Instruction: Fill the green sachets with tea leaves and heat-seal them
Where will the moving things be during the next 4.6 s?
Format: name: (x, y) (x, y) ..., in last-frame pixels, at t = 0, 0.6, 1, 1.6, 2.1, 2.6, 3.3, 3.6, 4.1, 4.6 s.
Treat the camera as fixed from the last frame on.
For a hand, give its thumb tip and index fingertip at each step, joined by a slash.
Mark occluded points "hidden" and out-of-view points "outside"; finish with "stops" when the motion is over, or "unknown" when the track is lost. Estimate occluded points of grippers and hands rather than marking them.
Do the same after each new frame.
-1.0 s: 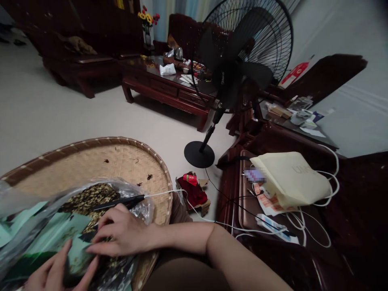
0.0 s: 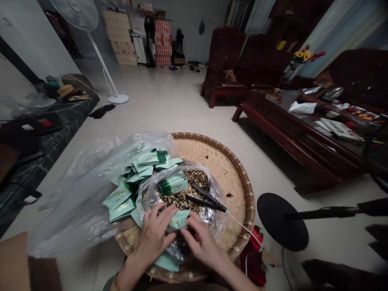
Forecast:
green sachet: (178, 220) (156, 204) (160, 202) (167, 205) (173, 206) (174, 205) (172, 201) (170, 201) (169, 200) (174, 202)
left hand: (169, 228)/(178, 209) (160, 211)/(154, 195) (165, 208)/(159, 194) (174, 209)/(170, 195) (177, 210)/(174, 195) (178, 210)/(177, 193) (176, 205)/(172, 190) (175, 205)/(171, 190) (173, 204)/(169, 189) (176, 207)/(175, 191)
right hand: (183, 230)/(181, 234) (184, 206)/(182, 189) (182, 217)/(176, 199) (189, 199)/(186, 194) (205, 185)/(198, 188) (201, 186)/(185, 183) (193, 222)/(188, 212) (194, 237)/(180, 218) (178, 229)/(168, 222) (190, 201)/(184, 197)

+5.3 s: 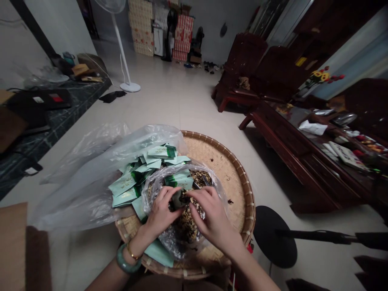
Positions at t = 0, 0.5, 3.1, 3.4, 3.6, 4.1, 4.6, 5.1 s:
green sachet: (178, 199) (177, 202) (185, 199) (186, 204) (191, 209) (186, 217) (185, 217) (182, 213)
black handheld heat sealer: (211, 194) (211, 194) (211, 194) (211, 194) (211, 194) (211, 194) (211, 194) (202, 188)
right hand: (190, 207)/(183, 195) (182, 207)/(181, 211) (191, 200)/(189, 196) (192, 201)/(193, 197) (195, 201)/(193, 202) (191, 201)/(190, 202) (190, 199)/(189, 199) (206, 195)/(207, 182)

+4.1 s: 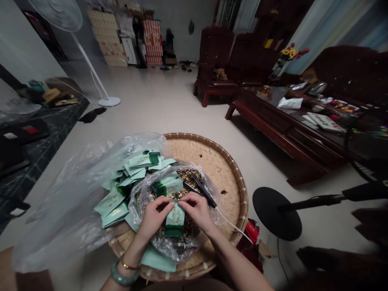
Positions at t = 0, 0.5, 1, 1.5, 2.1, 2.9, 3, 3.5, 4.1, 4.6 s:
green sachet: (175, 220) (174, 220) (168, 218) (170, 221) (172, 220) (172, 220) (171, 220) (169, 217) (171, 230) (113, 205)
black handheld heat sealer: (202, 192) (202, 192) (193, 186) (189, 207) (183, 204) (182, 203) (182, 203) (196, 199) (198, 202) (198, 202)
left hand: (175, 204)/(174, 206) (183, 211)/(183, 209) (178, 209)/(179, 206) (183, 215)/(182, 211) (183, 216)/(181, 216) (183, 214)/(182, 212) (183, 214)/(181, 213) (181, 212)/(178, 208) (175, 206)/(176, 214) (113, 184)/(106, 184)
right hand: (179, 203)/(178, 204) (178, 201)/(178, 201) (198, 193)/(196, 179) (195, 217)/(187, 199) (188, 210)/(182, 200) (188, 210)/(182, 200) (189, 210)/(183, 200) (198, 201)/(196, 190) (178, 210)/(182, 216) (185, 189)/(183, 183)

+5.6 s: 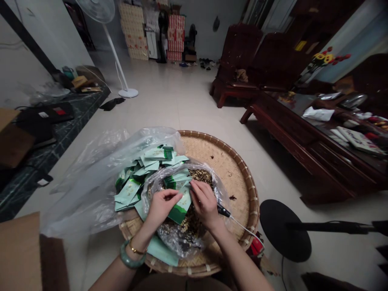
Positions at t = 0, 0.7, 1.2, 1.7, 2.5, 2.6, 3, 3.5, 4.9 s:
green sachet: (181, 206) (186, 203) (188, 213) (189, 219) (182, 210) (183, 211) (184, 209) (183, 206) (180, 201)
left hand: (181, 195)/(181, 194) (180, 201)/(183, 197) (182, 203)/(187, 200) (181, 221)/(192, 206) (179, 214)/(186, 201) (179, 214)/(186, 201) (180, 213)/(186, 200) (180, 210)/(185, 197) (179, 208)/(181, 191)
right hand: (193, 193)/(188, 182) (188, 209)/(183, 206) (192, 214)/(181, 210) (194, 218)/(183, 219) (210, 187)/(203, 180) (210, 187)/(201, 177) (206, 190)/(193, 171) (203, 190)/(191, 176) (193, 205)/(178, 183)

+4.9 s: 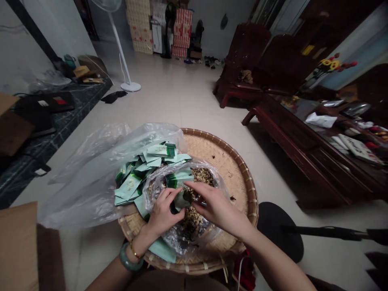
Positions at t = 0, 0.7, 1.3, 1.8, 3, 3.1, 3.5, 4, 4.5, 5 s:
green sachet: (181, 199) (181, 199) (181, 199) (181, 198) (182, 199) (182, 200) (181, 199) (180, 202) (179, 204) (181, 207)
right hand: (196, 204)/(182, 181) (214, 191)/(208, 187) (206, 187)/(197, 181) (202, 188)/(195, 183) (195, 196)/(186, 198) (194, 199)/(181, 196) (186, 208)/(178, 186) (191, 205)/(184, 197) (197, 205)/(195, 203) (186, 210)/(188, 216)

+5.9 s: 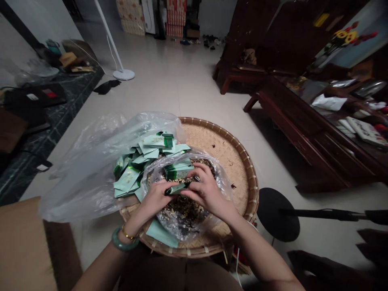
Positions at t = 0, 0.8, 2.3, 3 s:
green sachet: (176, 189) (162, 181) (175, 195) (176, 194)
left hand: (173, 193)/(181, 188) (171, 190)/(172, 179) (175, 201)/(183, 196) (178, 201)/(182, 197)
right hand: (183, 193)/(187, 194) (176, 217)/(170, 199) (187, 194)/(182, 196) (186, 200)/(177, 188)

